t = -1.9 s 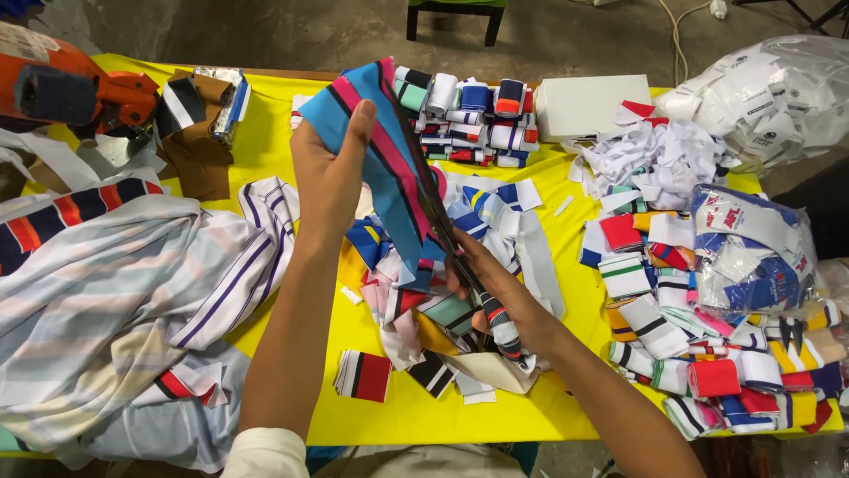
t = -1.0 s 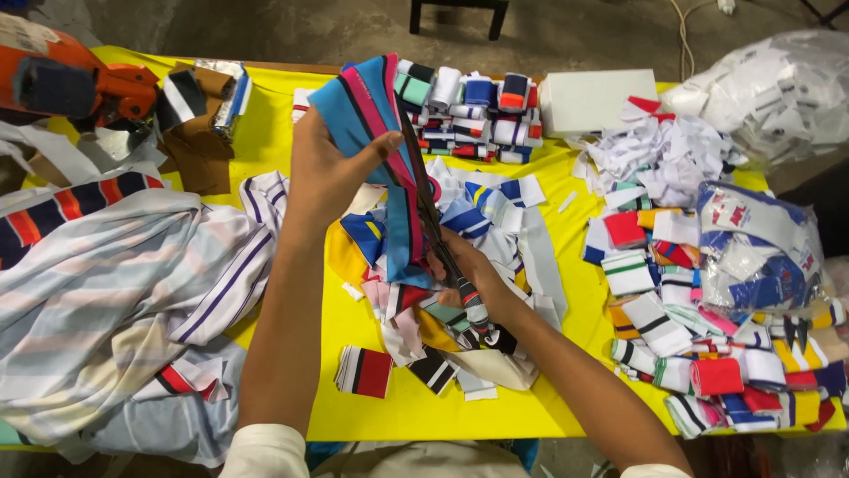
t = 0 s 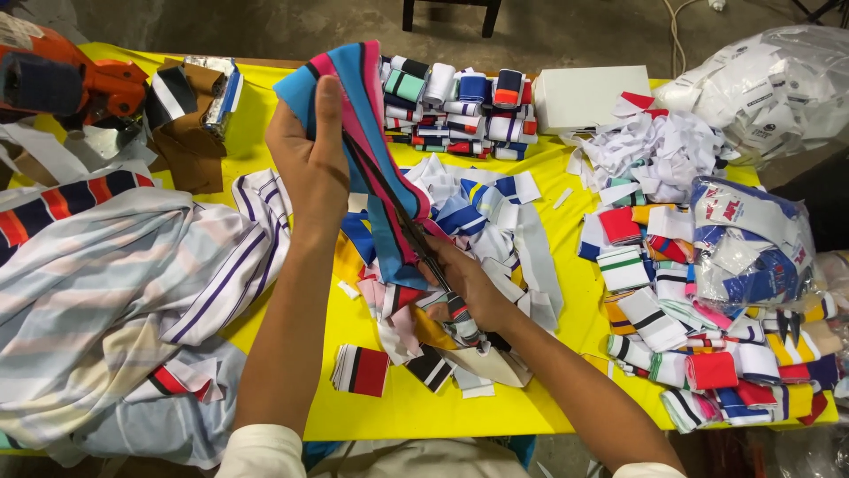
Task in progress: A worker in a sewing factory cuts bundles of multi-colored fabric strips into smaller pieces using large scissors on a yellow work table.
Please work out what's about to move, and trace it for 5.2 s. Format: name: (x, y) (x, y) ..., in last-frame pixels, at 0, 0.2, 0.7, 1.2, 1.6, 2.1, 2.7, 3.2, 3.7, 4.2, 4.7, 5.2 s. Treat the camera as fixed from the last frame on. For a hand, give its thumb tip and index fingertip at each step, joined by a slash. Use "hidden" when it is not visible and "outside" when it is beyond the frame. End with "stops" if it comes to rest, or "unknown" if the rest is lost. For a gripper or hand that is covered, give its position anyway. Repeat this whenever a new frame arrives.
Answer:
blue fabric with pink and black stripes: (366, 153) (357, 140) (364, 139) (360, 139) (360, 140) (364, 138) (359, 139) (348, 140) stops
left hand: (328, 83)/(329, 126) (302, 86)/(326, 102) (319, 87)/(329, 73) (308, 86)/(315, 67) (309, 86)/(316, 68) (331, 87)/(328, 79) (322, 89)/(317, 77) (307, 88)/(299, 74) (306, 89)/(296, 73) stops
right hand: (424, 311)/(418, 238) (434, 316)/(415, 242) (424, 240)/(422, 270) (437, 267)/(424, 265) (430, 307)/(421, 247) (446, 319)/(426, 248) (438, 306)/(431, 246) (432, 303)/(431, 249) (431, 301)/(429, 253) (432, 299)/(429, 256) stops

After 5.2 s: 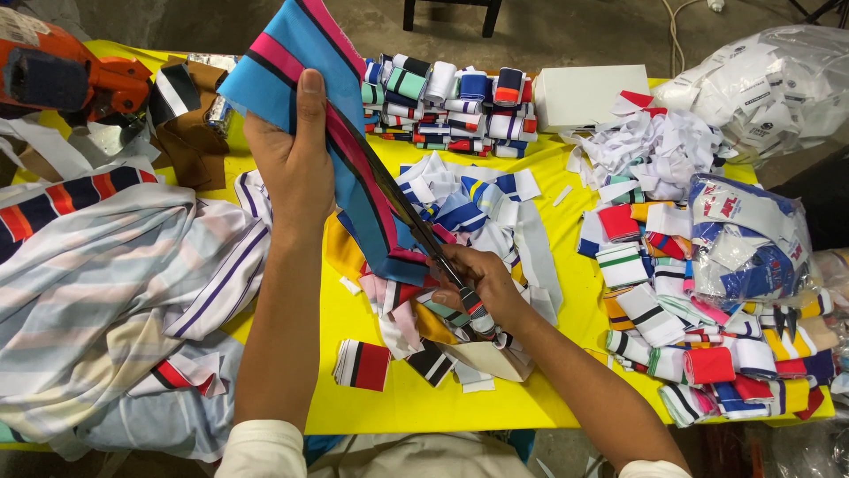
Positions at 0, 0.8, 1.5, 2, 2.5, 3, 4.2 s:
large black scissors: (427, 242) (425, 242) (447, 301) (455, 307) stops
blue fabric with pink and black stripes: (345, 137) (343, 136) (348, 125) (422, 154) (442, 156) (432, 162) (377, 127)
left hand: (308, 84)/(299, 67) (307, 83)/(302, 69) (331, 95)/(271, 55) (437, 207)/(423, 125) (458, 200)/(446, 133) (453, 178)/(423, 121) (359, 107)/(328, 68)
right hand: (429, 295)/(429, 259) (430, 295)/(427, 261) (525, 331)/(485, 281) (439, 242)/(438, 169) (461, 199)/(439, 173) (480, 194)/(473, 200) (577, 187)/(576, 170)

